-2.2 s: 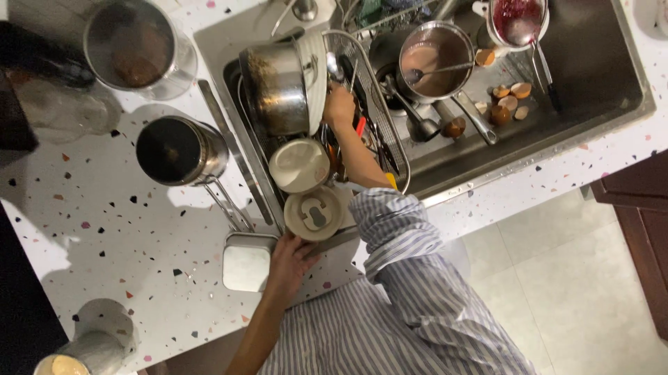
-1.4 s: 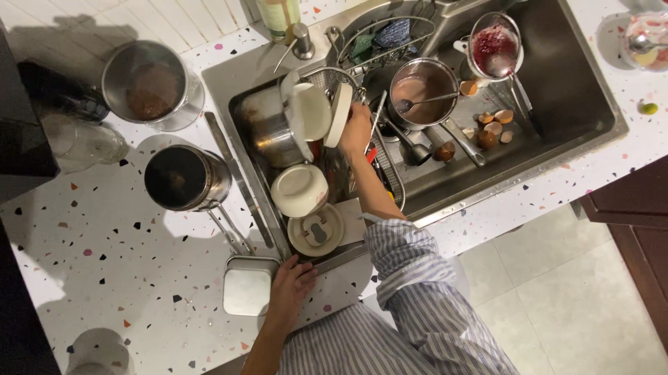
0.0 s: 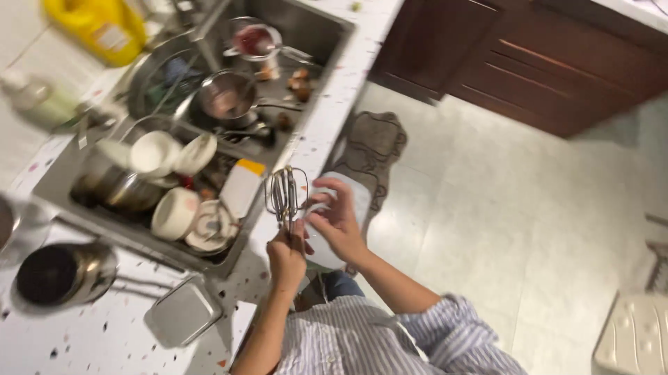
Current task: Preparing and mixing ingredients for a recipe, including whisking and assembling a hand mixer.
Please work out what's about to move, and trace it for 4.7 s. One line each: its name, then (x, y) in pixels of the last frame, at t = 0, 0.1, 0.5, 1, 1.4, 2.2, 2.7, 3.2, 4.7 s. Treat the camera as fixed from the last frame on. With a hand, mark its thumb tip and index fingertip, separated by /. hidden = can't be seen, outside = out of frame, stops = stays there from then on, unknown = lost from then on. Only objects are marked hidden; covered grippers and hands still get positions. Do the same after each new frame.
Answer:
metal beater with brass tip: (289, 198) (320, 198) (558, 245) (533, 275) (488, 224) (432, 1) outside outside (596, 1)
plain metal beater: (282, 196) (314, 195) (553, 240) (529, 272) (484, 222) outside outside outside (618, 1)
left hand: (301, 222)/(305, 236) (342, 232)/(342, 246) (464, 273)/(457, 255) (435, 182)/(428, 174) (392, 38)/(385, 36) outside outside outside outside
right hand: (301, 225)/(306, 205) (346, 238)/(355, 209) (525, 264)/(510, 264) (528, 299)/(523, 298) (489, 237)/(492, 240) (448, 4)/(445, 3) outside outside (603, 12)/(592, 16)

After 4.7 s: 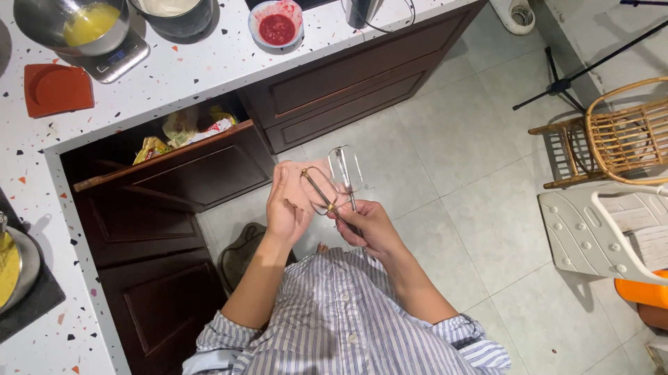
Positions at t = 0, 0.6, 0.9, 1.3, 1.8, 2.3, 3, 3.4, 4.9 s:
metal beater with brass tip: (322, 195) (323, 186) (314, 196) (323, 188) (328, 190) (315, 221) (328, 213) (343, 209) (349, 206)
plain metal beater: (345, 175) (356, 167) (342, 174) (354, 168) (351, 173) (340, 183) (330, 190) (324, 195) (305, 176)
pink cloth: (305, 184) (312, 196) (303, 189) (314, 189) (320, 185) (316, 185) (316, 200) (296, 192) (284, 179)
left hand: (282, 170)/(299, 167) (299, 185)/(303, 179) (305, 181)/(287, 178) (318, 188)/(298, 181) (309, 178)/(308, 174) (298, 172)/(296, 166) (320, 203)/(315, 189) (294, 195)/(283, 189) (280, 180)/(268, 180)
right hand: (342, 209)/(333, 220) (343, 203)/(335, 210) (337, 210)/(329, 218) (342, 206)/(336, 214) (349, 207)/(341, 219) (341, 224)/(337, 235) (350, 215)/(347, 227) (348, 220)/(342, 228) (349, 229)/(336, 208)

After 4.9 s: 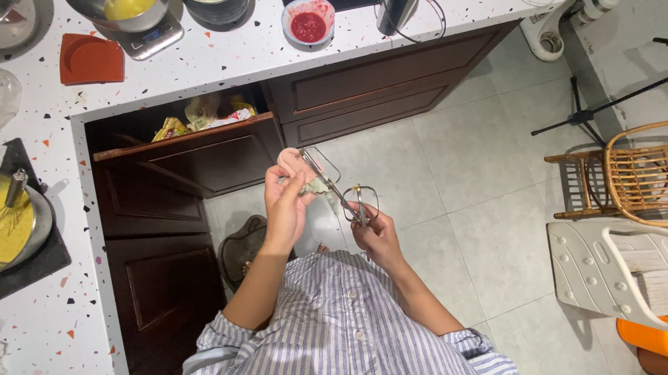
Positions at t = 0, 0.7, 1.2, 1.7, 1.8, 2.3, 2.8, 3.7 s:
metal beater with brass tip: (361, 206) (354, 205) (355, 201) (362, 189) (357, 186) (313, 150) (263, 90) (354, 85)
plain metal beater: (322, 171) (312, 171) (311, 169) (311, 162) (305, 160) (268, 132) (215, 73) (355, 43)
pink cloth: (302, 171) (298, 169) (294, 168) (303, 169) (296, 170) (267, 142) (183, 63) (181, 77)
left hand: (298, 171)/(286, 169) (309, 170)/(290, 165) (294, 169)/(285, 165) (293, 164)/(293, 164) (292, 169)/(290, 168) (247, 133)/(257, 124) (169, 40)/(176, 47) (119, 37)/(129, 41)
right hand: (358, 228)/(348, 206) (341, 218)/(337, 207) (341, 217)/(339, 209) (343, 208)/(335, 208) (340, 204)/(331, 203) (301, 166)/(290, 169) (253, 105)/(244, 108) (334, 88)/(328, 87)

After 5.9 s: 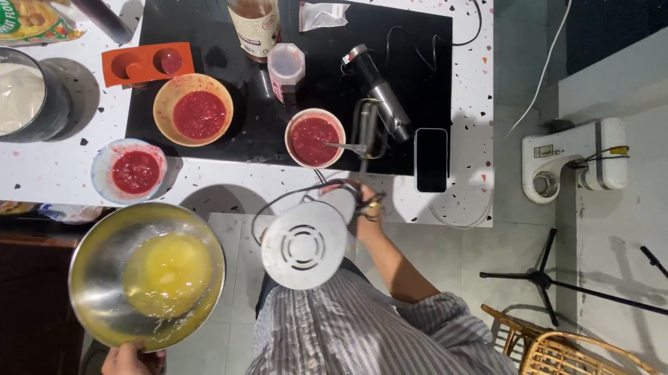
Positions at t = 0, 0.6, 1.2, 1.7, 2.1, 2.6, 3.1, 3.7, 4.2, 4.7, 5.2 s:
metal beater with brass tip: (369, 206) (535, 257) outside outside (438, 230) (270, 254) (332, 348) outside outside (290, 371) (293, 293)
plain metal beater: (366, 133) (547, 187) outside outside (409, 205) (257, 247) (304, 310) outside (362, 362) (354, 326) outside
steel bowl of egg whites: hidden (313, 225) (380, 190) (402, 204) stops
silver hand mixer: (306, 240) (596, 355) (662, 309) (666, 361) (462, 372) outside outside outside outside outside outside
right hand: (336, 203)/(337, 187) (452, 235)/(440, 217) (519, 232)/(500, 223) (543, 251)/(506, 243) (462, 280)/(428, 275) (297, 310)/(290, 305) outside/(307, 363) outside outside outside outside

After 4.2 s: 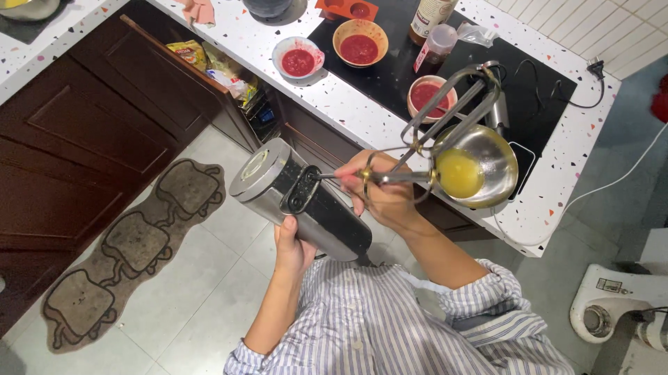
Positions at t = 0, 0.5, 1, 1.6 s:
metal beater with brass tip: (391, 178) (372, 149) (377, 144) (380, 146)
plain metal beater: (454, 109) (438, 131) (430, 179) (391, 176)
right hand: (343, 181)/(341, 177) (353, 165)/(350, 154) (341, 181)/(333, 183) (310, 199)/(314, 186)

